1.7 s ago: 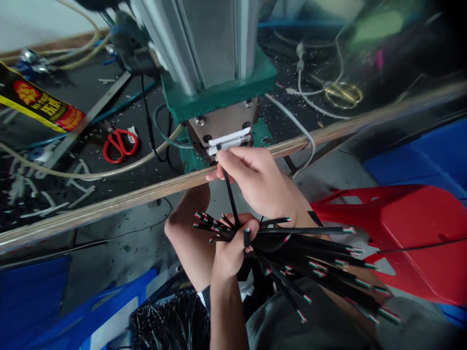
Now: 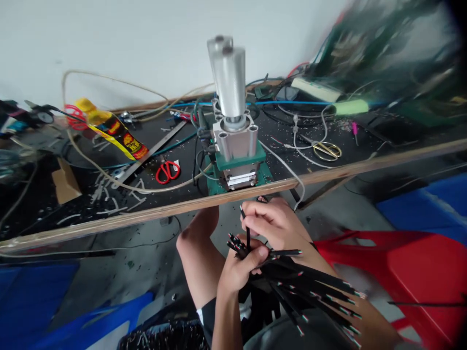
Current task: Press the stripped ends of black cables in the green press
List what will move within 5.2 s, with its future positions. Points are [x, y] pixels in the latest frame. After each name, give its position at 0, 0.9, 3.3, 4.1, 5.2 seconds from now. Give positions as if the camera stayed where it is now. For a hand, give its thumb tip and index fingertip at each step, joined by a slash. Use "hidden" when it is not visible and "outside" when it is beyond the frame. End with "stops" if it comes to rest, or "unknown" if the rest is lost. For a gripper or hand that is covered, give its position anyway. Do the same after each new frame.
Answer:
bundle of black cables: [281, 272] [274, 242] [281, 273] [281, 262] [274, 247]
left hand: [266, 247]/[265, 262] [260, 220]/[256, 232] [263, 246]/[259, 245] [273, 242]/[266, 265] [265, 227]/[257, 252]
right hand: [241, 218]/[254, 232] [230, 181]/[241, 197] [242, 241]/[245, 248] [240, 202]/[238, 209] [233, 181]/[239, 198]

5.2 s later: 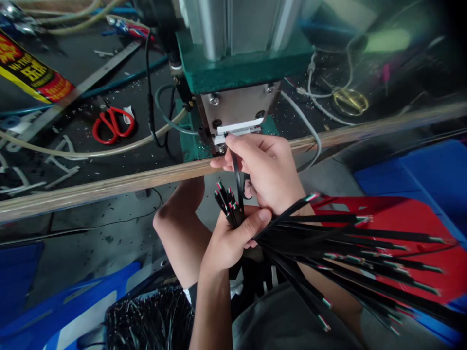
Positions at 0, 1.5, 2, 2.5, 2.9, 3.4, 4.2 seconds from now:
bundle of black cables: [292, 243] [326, 289] [307, 292] [293, 278] [311, 299] [299, 252] [286, 236]
right hand: [221, 134]/[232, 164] [279, 197]/[269, 233] [369, 294]/[327, 289] [251, 241]/[254, 257] [257, 185]/[255, 204] [228, 153]/[235, 186] [220, 135]/[232, 171]

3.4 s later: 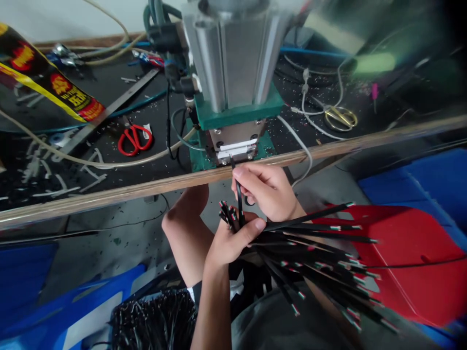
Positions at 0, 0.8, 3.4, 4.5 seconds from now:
bundle of black cables: [281, 246] [274, 235] [286, 260] [280, 241]
right hand: [228, 168]/[234, 194] [223, 152]/[232, 181] [246, 215]/[252, 222] [221, 154]/[228, 183]

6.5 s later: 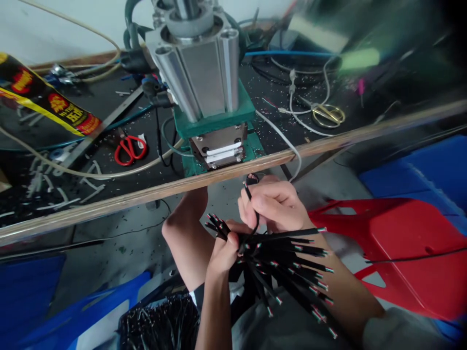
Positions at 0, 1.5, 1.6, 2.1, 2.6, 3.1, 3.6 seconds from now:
bundle of black cables: [266, 255] [291, 284] [282, 278] [295, 283] [287, 264] [268, 245] [268, 246]
right hand: [245, 203]/[252, 232] [244, 232]/[246, 234] [246, 250]/[237, 246] [262, 269]/[253, 258] [228, 188]/[230, 200] [211, 160]/[217, 187] [205, 160]/[217, 182]

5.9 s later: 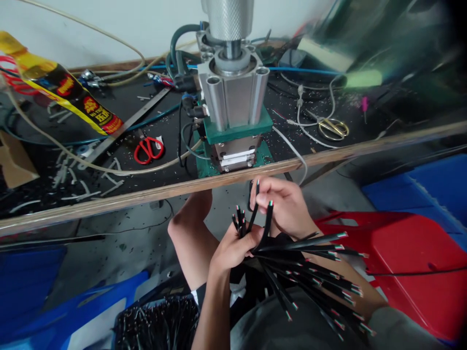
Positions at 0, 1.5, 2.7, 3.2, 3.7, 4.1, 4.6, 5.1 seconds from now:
bundle of black cables: [281, 258] [271, 248] [276, 260] [284, 258] [275, 257] [275, 247] stops
left hand: [267, 231]/[255, 245] [261, 222]/[246, 245] [257, 230]/[254, 244] [273, 229]/[266, 238] [264, 228]/[254, 244] [264, 221]/[257, 238] [267, 220]/[259, 240] [264, 220]/[261, 239]

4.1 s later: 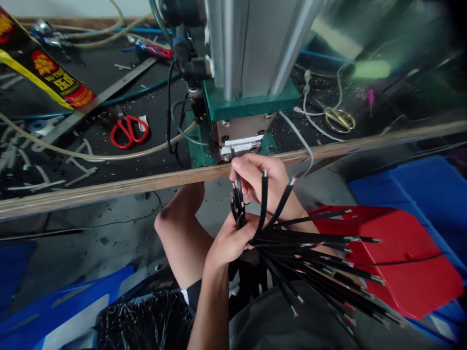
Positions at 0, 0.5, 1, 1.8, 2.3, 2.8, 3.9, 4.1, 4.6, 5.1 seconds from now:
bundle of black cables: [283, 249] [282, 246] [282, 247] [305, 259] [303, 264] [302, 267] [291, 269] [293, 269] [293, 257] [279, 248]
right hand: [228, 158]/[235, 183] [229, 149]/[234, 177] [226, 148]/[233, 177] [265, 172]/[260, 204] unknown

